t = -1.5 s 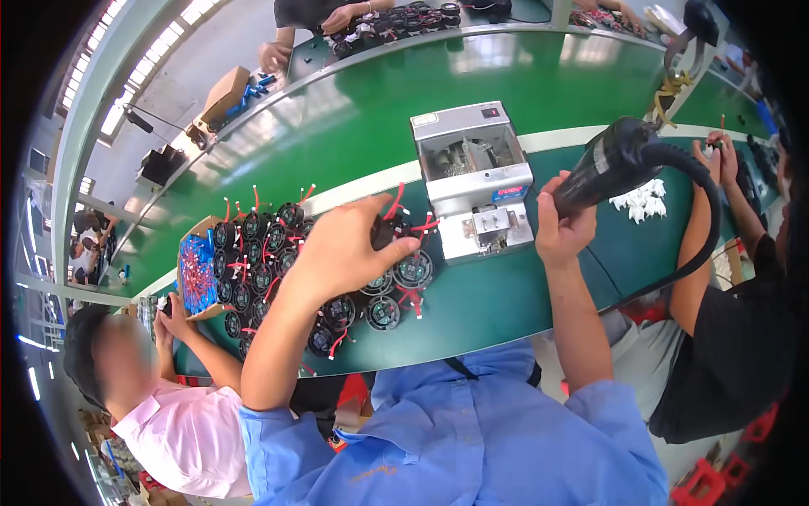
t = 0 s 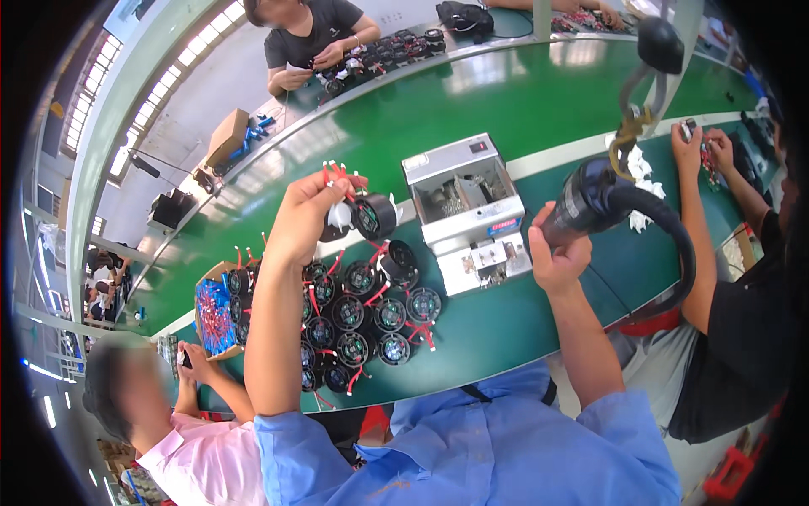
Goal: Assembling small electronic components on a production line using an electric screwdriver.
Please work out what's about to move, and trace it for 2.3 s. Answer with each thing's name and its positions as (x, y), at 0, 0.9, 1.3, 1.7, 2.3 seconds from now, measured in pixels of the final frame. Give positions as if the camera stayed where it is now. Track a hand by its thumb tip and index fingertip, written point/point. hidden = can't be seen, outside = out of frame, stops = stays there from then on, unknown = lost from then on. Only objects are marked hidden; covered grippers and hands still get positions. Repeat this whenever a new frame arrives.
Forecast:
black electric screwdriver: (584, 205) (701, 217) (676, 219) (668, 216) (692, 201)
bunch of round black components with red wires: (359, 215) (347, 54) (364, 51) (367, 50) (353, 71)
left hand: (346, 180)/(350, 196) (336, 46)/(331, 59) (333, 53)/(323, 65) (353, 31)/(350, 42) (322, 115)/(316, 106)
right hand: (536, 228)/(548, 209) (650, 198)/(664, 180) (636, 206)/(651, 201) (628, 205)/(643, 204) (631, 200)/(643, 179)

